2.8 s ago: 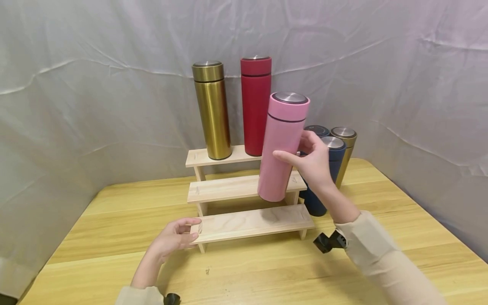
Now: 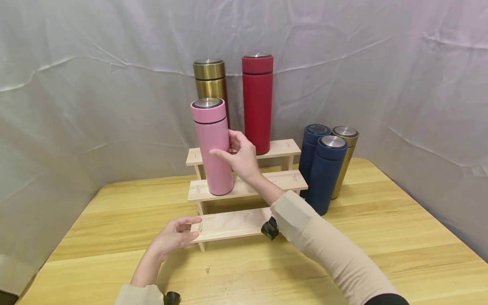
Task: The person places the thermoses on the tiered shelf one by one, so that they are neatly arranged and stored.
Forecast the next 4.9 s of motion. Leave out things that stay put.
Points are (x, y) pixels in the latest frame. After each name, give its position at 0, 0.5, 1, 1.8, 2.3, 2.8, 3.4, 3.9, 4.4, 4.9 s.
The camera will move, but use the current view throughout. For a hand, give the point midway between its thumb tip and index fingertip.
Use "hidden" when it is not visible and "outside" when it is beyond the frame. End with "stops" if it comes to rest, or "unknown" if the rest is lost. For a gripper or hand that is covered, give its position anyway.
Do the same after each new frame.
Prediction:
right hand: (218, 141) (223, 140) (236, 145) (257, 155) (275, 159) (290, 167) (303, 173) (311, 177) (328, 171) (344, 161)

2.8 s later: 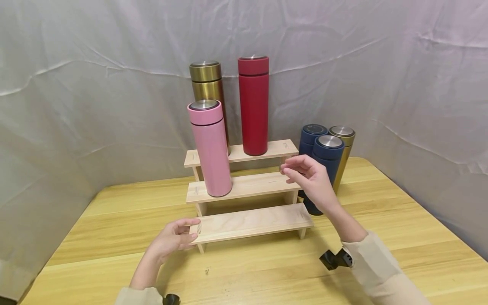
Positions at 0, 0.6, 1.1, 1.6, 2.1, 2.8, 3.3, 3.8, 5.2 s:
blue thermos with silver top: (328, 163) (328, 163) (328, 163) (328, 163) (328, 163) (328, 163) (328, 163) (328, 163) (325, 174)
right hand: (287, 167) (301, 173) (308, 177) (325, 170) (341, 161) (343, 156) (334, 160) (328, 166) (325, 170)

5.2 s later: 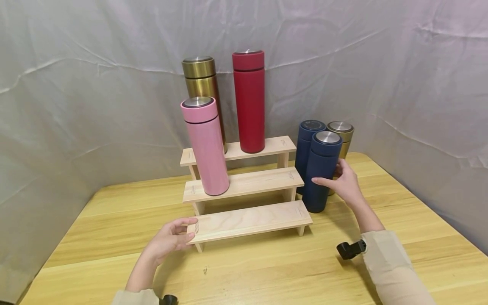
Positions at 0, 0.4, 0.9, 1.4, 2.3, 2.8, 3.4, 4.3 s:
blue thermos with silver top: (321, 172) (322, 170) (328, 162) (328, 153) (329, 140) (325, 133) (309, 129) (268, 137)
right hand: (323, 167) (325, 164) (331, 160) (329, 149) (331, 136) (327, 128) (310, 124) (270, 133)

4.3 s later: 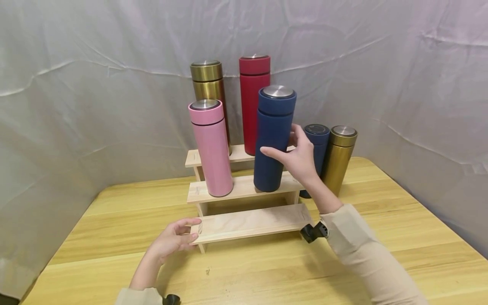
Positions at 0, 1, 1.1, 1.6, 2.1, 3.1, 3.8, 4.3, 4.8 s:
blue thermos with silver top: (273, 140) (262, 143) stops
right hand: (274, 136) (264, 136) (263, 135) (268, 135) (274, 137) (304, 141) (325, 149) (336, 152) (347, 149)

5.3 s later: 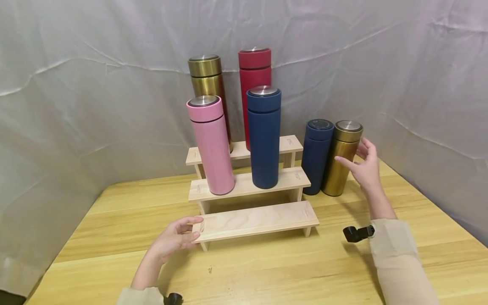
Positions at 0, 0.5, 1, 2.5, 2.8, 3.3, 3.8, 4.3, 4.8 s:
gold thermos: (340, 158) (341, 158) (342, 160) (350, 159) (350, 158) (349, 158) (339, 165) (329, 167) (311, 172)
right hand: (352, 146) (347, 149) (347, 152) (355, 149) (356, 149) (354, 152) (344, 159) (334, 160) (317, 165)

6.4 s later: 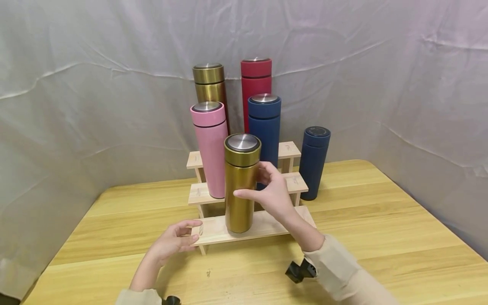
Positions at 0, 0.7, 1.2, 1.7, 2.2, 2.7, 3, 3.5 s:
gold thermos: (241, 184) (221, 191) (218, 192) stops
right hand: (245, 177) (223, 185) (219, 183) (218, 182) (229, 182) (243, 184) (255, 181) (278, 170)

